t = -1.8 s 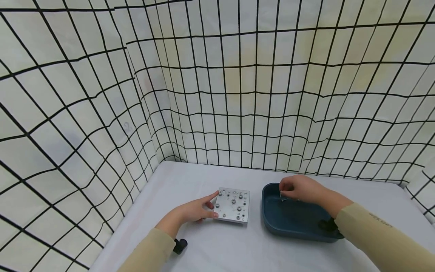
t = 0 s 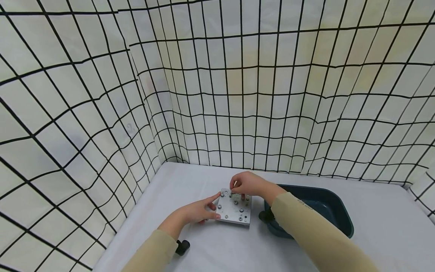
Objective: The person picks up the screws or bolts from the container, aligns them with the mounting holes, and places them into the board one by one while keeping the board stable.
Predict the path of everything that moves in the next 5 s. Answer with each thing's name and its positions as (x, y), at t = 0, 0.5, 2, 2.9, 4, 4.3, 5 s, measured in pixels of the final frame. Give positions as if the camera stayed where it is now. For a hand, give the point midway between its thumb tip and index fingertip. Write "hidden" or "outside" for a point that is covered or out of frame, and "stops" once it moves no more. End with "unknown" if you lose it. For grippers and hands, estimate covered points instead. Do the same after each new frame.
right hand: (223, 190) (222, 193) (228, 188) (272, 193) (291, 204) (292, 205) (295, 207)

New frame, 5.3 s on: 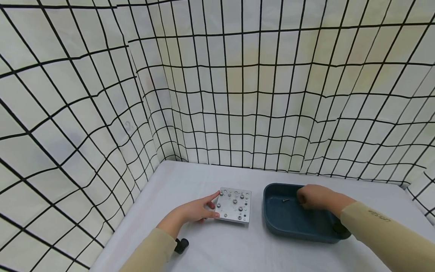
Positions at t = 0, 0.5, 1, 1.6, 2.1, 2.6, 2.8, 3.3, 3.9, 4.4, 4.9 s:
small silver screw: hidden (296, 201) (292, 199) (288, 195) (279, 189) (262, 186) (255, 185) (240, 187) (228, 189) (224, 190) (224, 190)
right hand: (292, 204) (285, 202) (283, 198) (278, 192) (269, 188) (253, 185) (246, 184) (231, 186) (219, 189) stops

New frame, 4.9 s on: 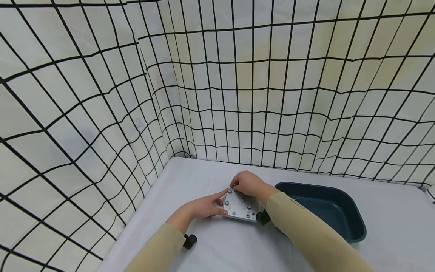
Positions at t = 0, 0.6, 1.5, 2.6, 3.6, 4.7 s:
right hand: (224, 188) (224, 188) (246, 182) (287, 198) (286, 202) (285, 201)

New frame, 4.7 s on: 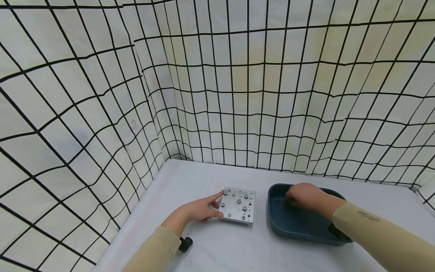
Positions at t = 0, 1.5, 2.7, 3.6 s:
small silver screw: hidden (270, 187) (239, 190) (239, 193)
right hand: (280, 203) (260, 185) (231, 189) (231, 193)

